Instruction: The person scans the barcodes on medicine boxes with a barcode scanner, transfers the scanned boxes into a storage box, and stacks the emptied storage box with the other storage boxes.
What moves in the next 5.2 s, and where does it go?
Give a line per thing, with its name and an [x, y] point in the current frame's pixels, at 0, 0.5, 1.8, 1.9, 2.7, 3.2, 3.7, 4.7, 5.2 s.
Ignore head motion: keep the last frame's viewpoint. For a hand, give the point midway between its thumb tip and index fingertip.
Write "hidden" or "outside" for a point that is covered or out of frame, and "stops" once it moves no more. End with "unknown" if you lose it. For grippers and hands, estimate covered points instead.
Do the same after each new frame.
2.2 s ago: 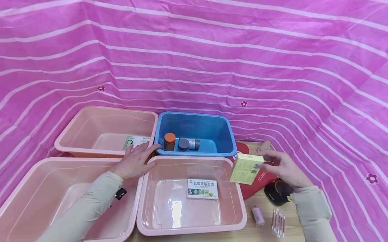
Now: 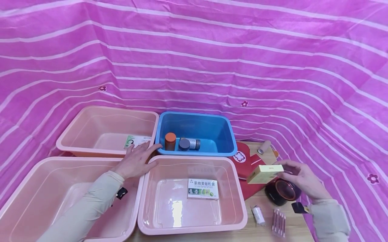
yellow medicine box: [264, 174] [246, 157] [150, 121] [144, 122] [121, 145] stops
white medicine box with green picture strip: [203, 189] [203, 189] [203, 189] [203, 189] [203, 189] [203, 189] [198, 191] [198, 212] [188, 194]
right hand: [275, 172] [254, 152] [151, 112] [144, 113] [138, 127] [170, 178] [187, 188] [180, 206] [178, 186]

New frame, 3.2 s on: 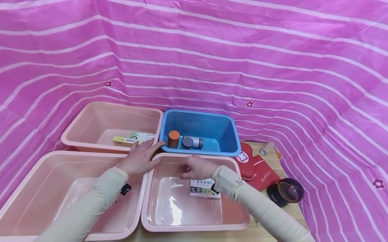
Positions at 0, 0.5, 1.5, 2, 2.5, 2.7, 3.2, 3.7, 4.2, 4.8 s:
white medicine box with green picture strip: [205, 188] [201, 190] [201, 211] [192, 193] [205, 175] [217, 172] [244, 173] [264, 173] [273, 181] [276, 183]
right hand: [175, 177] [190, 187] [183, 205] [182, 184] [202, 162] [216, 156] [249, 159] [276, 169] [286, 178] [288, 180]

